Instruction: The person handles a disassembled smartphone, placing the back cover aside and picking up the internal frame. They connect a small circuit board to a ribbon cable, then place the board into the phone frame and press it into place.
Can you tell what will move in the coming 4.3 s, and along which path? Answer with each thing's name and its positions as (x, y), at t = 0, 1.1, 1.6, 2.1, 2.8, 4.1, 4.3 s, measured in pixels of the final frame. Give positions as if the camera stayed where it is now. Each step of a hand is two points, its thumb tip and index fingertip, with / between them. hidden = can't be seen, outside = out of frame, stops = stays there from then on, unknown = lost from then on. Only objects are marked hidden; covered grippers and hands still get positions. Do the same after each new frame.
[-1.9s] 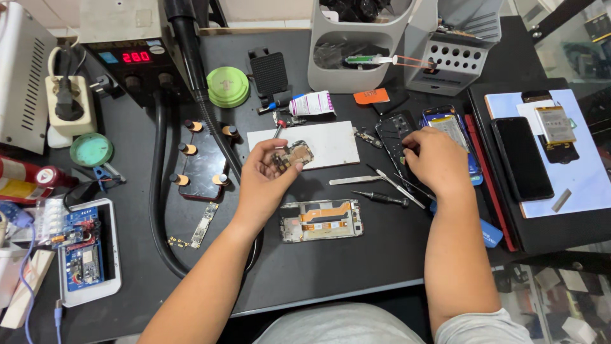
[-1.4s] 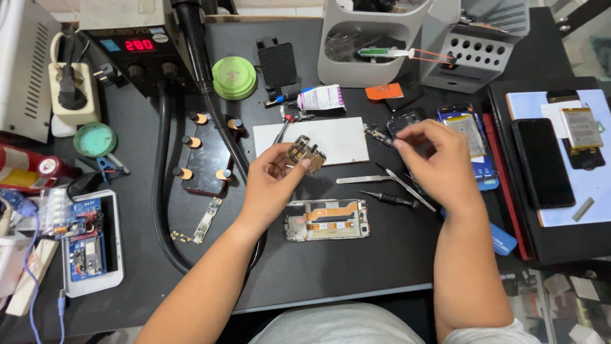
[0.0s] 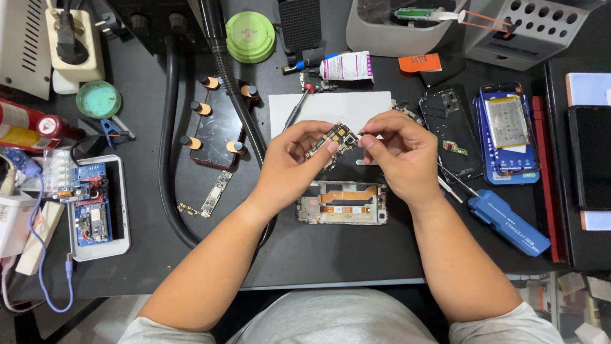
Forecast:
phone motherboard: (334, 142) (330, 144) (332, 137) (339, 132) (344, 127) (346, 144) (345, 138)
tiny dark camera module: (360, 137) (364, 129) (364, 123) (341, 143) (344, 136) hidden hidden
left hand: (334, 147)/(336, 129) (334, 141)/(344, 128) (334, 137)/(337, 123) (339, 146)/(336, 129) (336, 145)/(341, 127) (344, 134)/(353, 127) (343, 129)/(349, 120)
right hand: (366, 138)/(367, 130) (370, 131)/(367, 126) (369, 127)/(367, 117) (347, 147)/(345, 137) (349, 141)/(349, 130) (356, 131)/(362, 121) (354, 125)/(354, 109)

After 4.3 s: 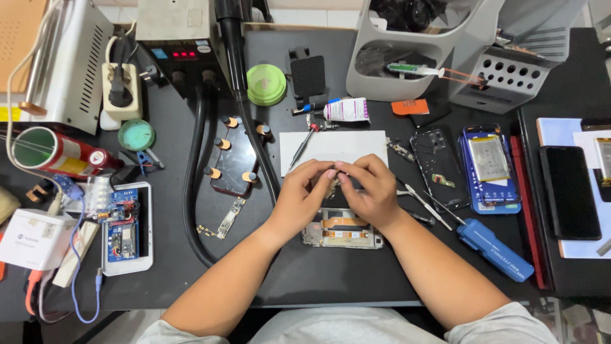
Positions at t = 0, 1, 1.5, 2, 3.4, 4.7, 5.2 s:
phone motherboard: (333, 183) (331, 172) (333, 166) (336, 166) (321, 162) (328, 153) (331, 158)
left hand: (332, 176)/(337, 168) (335, 170)/(339, 163) (336, 170)/(340, 160) (336, 172)/(343, 159) (327, 166)/(325, 152) (320, 156)/(333, 168) (325, 166)/(332, 148)
right hand: (340, 173)/(339, 162) (343, 162)/(344, 155) (340, 160)/(342, 153) (341, 163)/(342, 162) (338, 170)/(340, 140) (350, 154)/(350, 159) (350, 158)/(351, 159)

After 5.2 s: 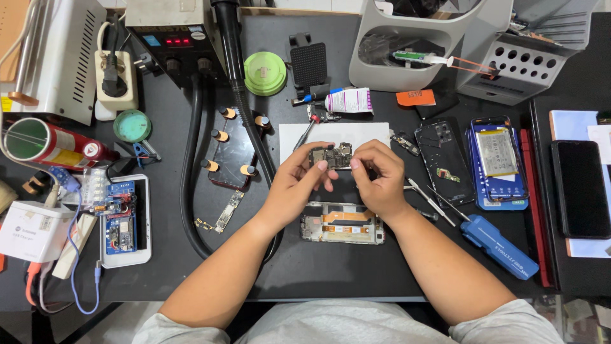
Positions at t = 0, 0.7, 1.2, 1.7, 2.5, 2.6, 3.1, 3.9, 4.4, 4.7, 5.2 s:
phone motherboard: (331, 157) (334, 166) (327, 168) (326, 166) (326, 167) (329, 166) (363, 166) (364, 163) (379, 170) (380, 161) (365, 164)
phone internal frame with orange ribbon cable: (342, 224) (342, 224) (342, 224) (342, 224) (342, 224) (342, 224) (342, 224) (338, 195) (329, 161) (318, 173) (318, 181)
left hand: (325, 164)/(332, 145) (335, 190)/(336, 153) (316, 172)/(333, 170) (315, 172)/(330, 174) (315, 170)/(333, 169) (319, 174)/(337, 169) (338, 240)/(334, 195) (322, 232)/(335, 188) (334, 188)/(329, 154) (314, 172)/(317, 150) (305, 167)/(336, 169)
right hand: (351, 157)/(352, 158) (332, 193)/(338, 162) (330, 190)/(338, 172) (328, 188)/(331, 174) (328, 192)/(347, 176) (326, 193)/(348, 173) (363, 165)/(365, 159) (359, 156)/(363, 145) (375, 161)/(378, 156) (376, 156)/(387, 143) (369, 163)/(374, 149)

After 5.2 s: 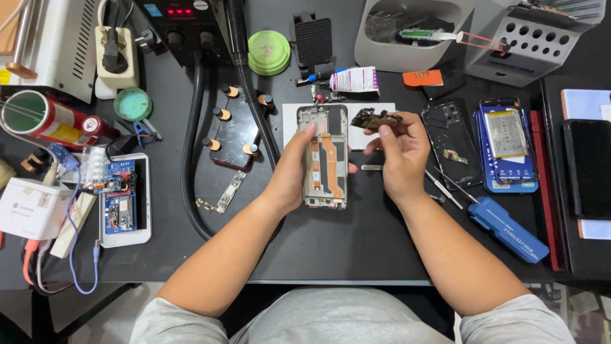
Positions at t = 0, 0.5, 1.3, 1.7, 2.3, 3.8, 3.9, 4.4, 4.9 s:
phone motherboard: (376, 120) (370, 121) (342, 138) (340, 140) (340, 143) (338, 136) stops
phone internal frame with orange ribbon cable: (323, 157) (322, 159) (336, 163) (334, 163) stops
left hand: (311, 124)/(344, 130) (318, 131)/(336, 131) (339, 153)/(347, 139) stops
right hand: (380, 118)/(386, 103) (374, 121)/(388, 101) (356, 140)/(361, 121) (352, 142)/(357, 123) (351, 144)/(355, 125) (350, 138)/(356, 123) (351, 137)/(356, 122) (351, 136)/(356, 123) (347, 142)/(350, 132)

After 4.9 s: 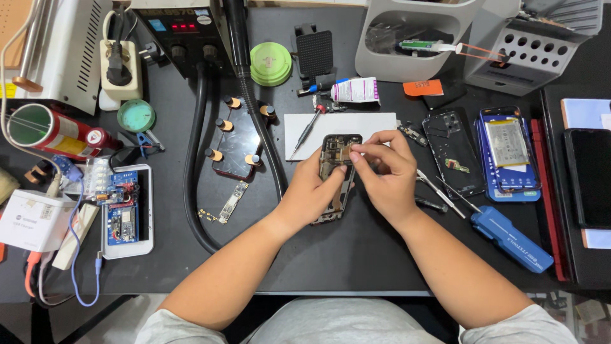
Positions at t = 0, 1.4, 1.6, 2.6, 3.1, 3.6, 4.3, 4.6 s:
phone motherboard: (341, 151) (338, 153) (334, 149) (343, 151) (347, 155) stops
left hand: (343, 167)/(349, 151) (338, 163)/(346, 159) (335, 157)/(343, 155) (326, 157)/(348, 158) (332, 165)/(350, 160) (336, 169)/(353, 159) stops
right hand: (351, 156)/(355, 146) (350, 165)/(347, 141) (350, 163)/(343, 140) (352, 167)/(341, 148) (347, 166)/(343, 152) stops

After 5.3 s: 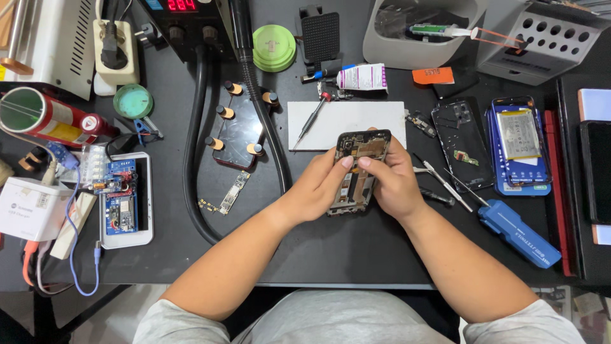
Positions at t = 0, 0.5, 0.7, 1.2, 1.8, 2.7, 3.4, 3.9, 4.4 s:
phone motherboard: (363, 147) (360, 144) (360, 144) (364, 148) (343, 126) (351, 131) (347, 132) (340, 134) (332, 127)
phone internal frame with orange ribbon cable: (357, 173) (353, 172) (354, 169) (354, 173) (345, 156) (353, 154) (351, 154) (341, 162) (335, 159)
left hand: (348, 158)/(365, 152) (346, 154)/(361, 151) (345, 155)/(358, 153) (349, 158)/(360, 157) (333, 144)/(354, 133) (338, 156)/(356, 130) (340, 167)/(355, 133) (336, 152)/(353, 140) (329, 144)/(339, 136)
right hand: (362, 159)/(359, 143) (362, 159)/(357, 143) (366, 157)/(357, 143) (361, 160)/(358, 150) (354, 158)/(383, 130) (350, 158)/(352, 148) (354, 164)/(348, 151) (360, 162)/(379, 137) (347, 166)/(372, 134)

